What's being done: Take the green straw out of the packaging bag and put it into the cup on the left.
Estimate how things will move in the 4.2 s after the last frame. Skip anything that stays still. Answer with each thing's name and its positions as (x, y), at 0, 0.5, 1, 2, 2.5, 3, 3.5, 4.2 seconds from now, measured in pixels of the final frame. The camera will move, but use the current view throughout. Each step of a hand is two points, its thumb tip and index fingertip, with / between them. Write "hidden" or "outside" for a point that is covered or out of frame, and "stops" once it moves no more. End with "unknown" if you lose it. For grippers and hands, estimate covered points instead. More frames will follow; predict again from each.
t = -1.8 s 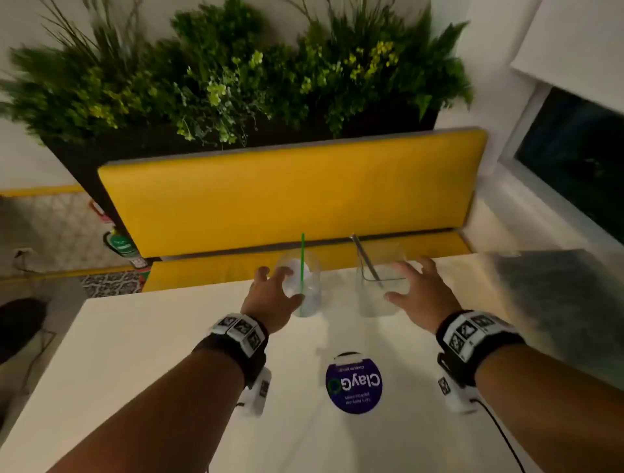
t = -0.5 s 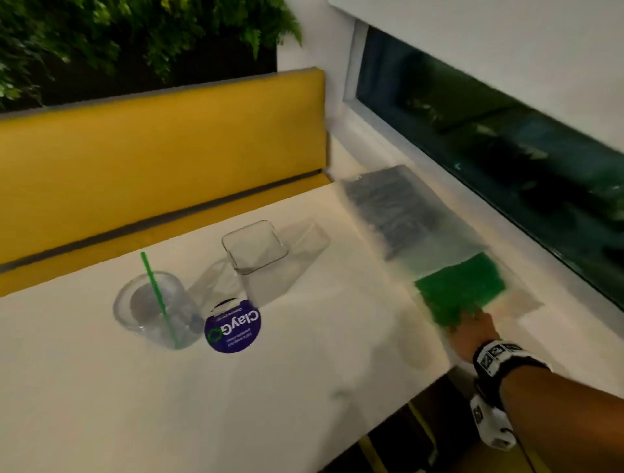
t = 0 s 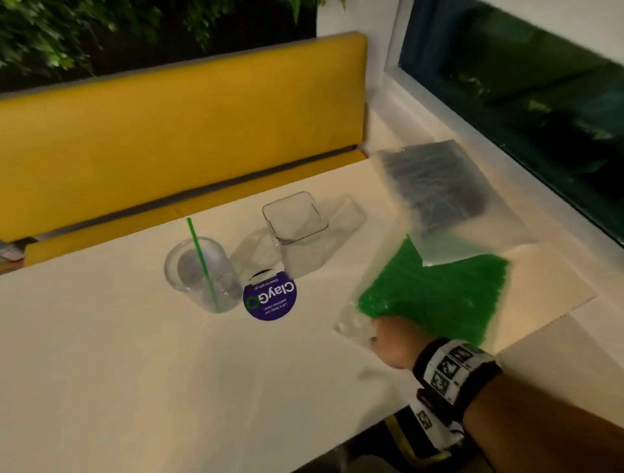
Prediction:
clear bag of green straws: hidden hidden hidden (334, 284) (314, 307) (330, 299) (338, 302) (316, 298)

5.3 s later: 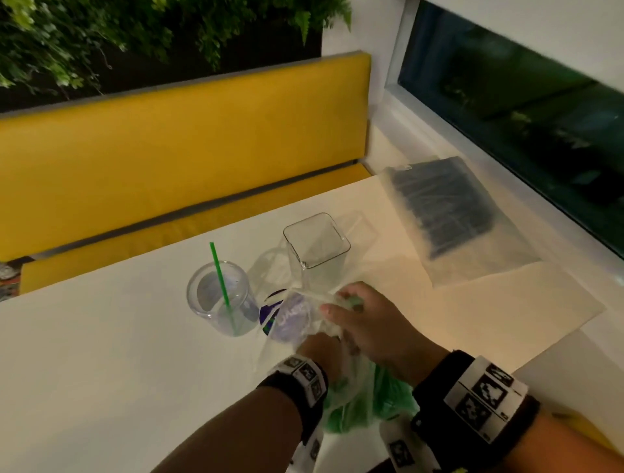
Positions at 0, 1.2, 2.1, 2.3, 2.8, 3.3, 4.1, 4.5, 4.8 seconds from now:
clear bag of green straws: (346, 375) (315, 394) (311, 393) (318, 389) (300, 382) (298, 384) (300, 393) (310, 398) (302, 395)
bunch of green straws: hidden hidden (330, 338) (333, 324) (151, 241) (227, 274) (237, 272) stops
bunch of green straws: hidden hidden hidden hidden hidden hidden (329, 354) (331, 348) (321, 341)
left hand: (339, 349)/(336, 337) (321, 345)/(319, 340) (335, 343)/(328, 354) (335, 338)/(334, 332) (169, 209)/(159, 213) (255, 304)/(203, 252) (329, 352)/(323, 357) (324, 356)/(323, 356) (312, 354)/(316, 352)
right hand: (323, 302)/(333, 305) (332, 327)/(322, 325) (333, 315)/(327, 316) (358, 313)/(344, 316) (320, 315)/(330, 322) (324, 315)/(332, 322) (313, 335)/(307, 307) (340, 315)/(327, 320) (338, 316)/(326, 322)

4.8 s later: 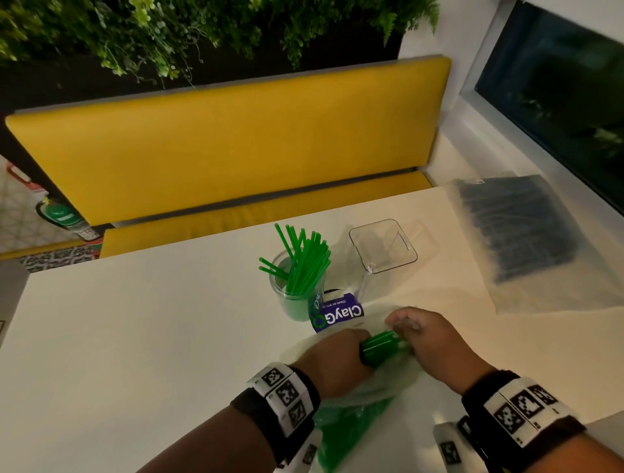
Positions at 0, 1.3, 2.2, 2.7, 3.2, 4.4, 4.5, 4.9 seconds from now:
clear bag of green straws: (353, 398) (346, 388) (358, 405) (339, 401) (339, 388) (339, 389) (338, 389) (345, 405)
bunch of green straws: (378, 348) (302, 264) hidden hidden hidden hidden hidden hidden
bunch of green straws: hidden hidden (373, 362) (367, 350) (214, 205) (309, 254) hidden hidden
left hand: (369, 359)/(373, 358) (307, 249)/(271, 204) (363, 368)/(357, 367) (356, 366)/(358, 365) (246, 197)/(248, 195) (321, 250)/(312, 222) (331, 249)/(307, 215) (370, 374)/(371, 367)
right hand: (397, 326)/(385, 329) (393, 333)/(380, 336) (383, 335)/(376, 339) (384, 320)/(371, 319) (382, 323)/(370, 323) (383, 325)/(372, 329) (381, 326)/(371, 329) (370, 351)/(362, 350)

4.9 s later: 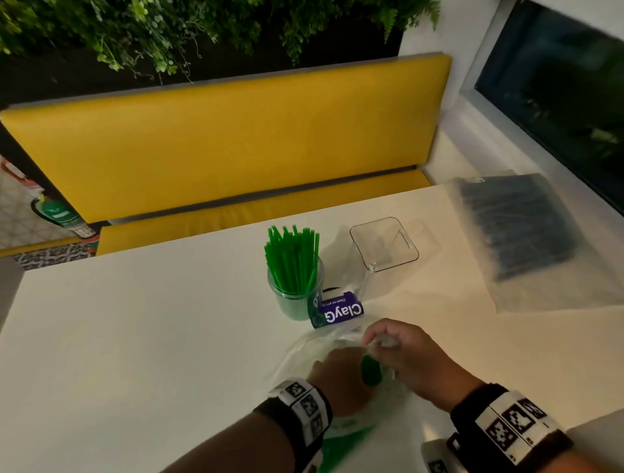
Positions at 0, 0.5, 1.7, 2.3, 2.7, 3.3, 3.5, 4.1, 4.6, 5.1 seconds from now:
clear bag of green straws: (346, 405) (344, 404) (343, 395) (340, 399) (351, 424) (347, 400) (351, 399) (350, 383) (359, 404) (360, 404)
bunch of green straws: (371, 370) (363, 360) (273, 232) (309, 252) hidden hidden hidden hidden hidden hidden
bunch of green straws: hidden hidden hidden hidden hidden (362, 377) (363, 376) (358, 346) (348, 348) (264, 239)
left hand: (370, 374)/(371, 366) (358, 369)/(351, 368) (295, 221)/(285, 225) (317, 247)/(311, 215) (383, 337)/(393, 335) (359, 376)/(357, 369) (357, 376)/(355, 377) (350, 356)/(364, 335) (354, 366)/(357, 367) (294, 229)/(287, 204)
right hand: (371, 351)/(363, 350) (384, 332)/(370, 329) (383, 342)/(372, 344) (386, 341)/(373, 345) (379, 343)/(367, 339) (414, 333)/(415, 334) (399, 381)/(394, 361) (385, 322)/(389, 276) (396, 313)/(383, 313) (366, 302)/(368, 325)

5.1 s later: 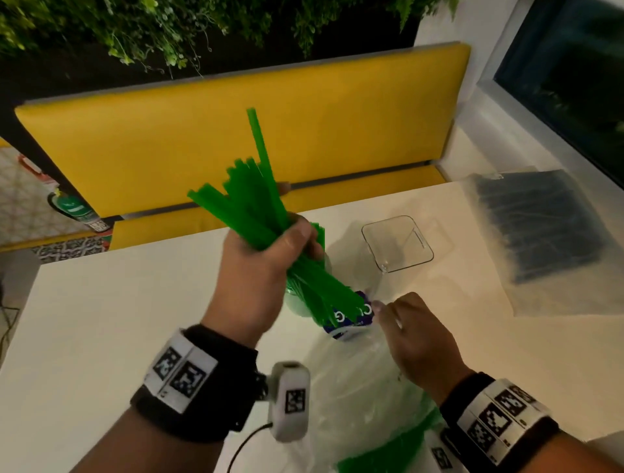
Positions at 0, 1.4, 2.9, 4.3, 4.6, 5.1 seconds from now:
clear bag of green straws: (371, 410) (337, 389) (331, 406) (381, 403) (391, 405) (383, 403)
bunch of green straws: (273, 239) (298, 251) (315, 257) hidden hidden hidden
left hand: (305, 228)/(297, 203) (309, 255)/(268, 212) (335, 257)/(323, 236) (361, 382)/(366, 386) (394, 377)/(394, 375) (376, 343)/(396, 364)
right hand: (378, 304)/(380, 328) (319, 282)/(324, 283) (324, 294)/(326, 266) (409, 364)/(406, 370) (406, 371)/(393, 358) (397, 372)/(393, 361)

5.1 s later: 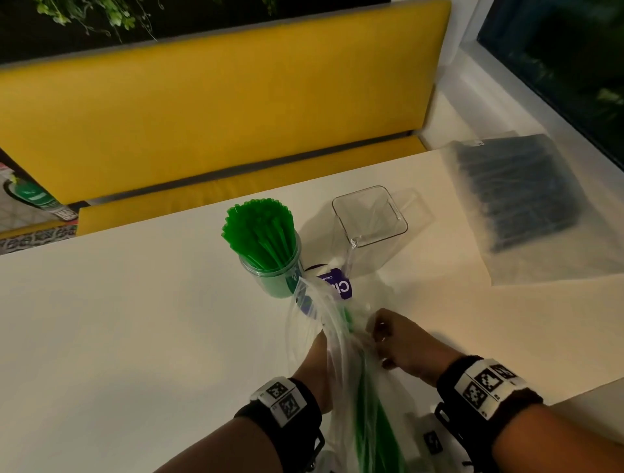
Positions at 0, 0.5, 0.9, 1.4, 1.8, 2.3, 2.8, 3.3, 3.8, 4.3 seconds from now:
clear bag of green straws: (356, 380) (350, 374) (332, 374) stops
bunch of green straws: (369, 405) (329, 389) (316, 353) (199, 248) (197, 212) (205, 203) (207, 204) (197, 204) (252, 223) (281, 222)
left hand: (350, 320)/(369, 341) (343, 315)/(361, 318) (343, 332)/(339, 319) (208, 206)/(199, 206) (183, 156)/(172, 162) (199, 156)/(192, 165) (215, 164)/(202, 164) (198, 170)/(189, 171) (280, 228)/(252, 193) (293, 225)/(291, 194)
right hand: (373, 348)/(368, 337) (352, 319)/(343, 318) (377, 328)/(373, 295) (403, 315)/(395, 307) (298, 263)/(293, 257) (293, 256)/(289, 255) (283, 247)/(300, 263) (278, 237)/(298, 261) (270, 259)/(286, 260) (270, 260)/(289, 255)

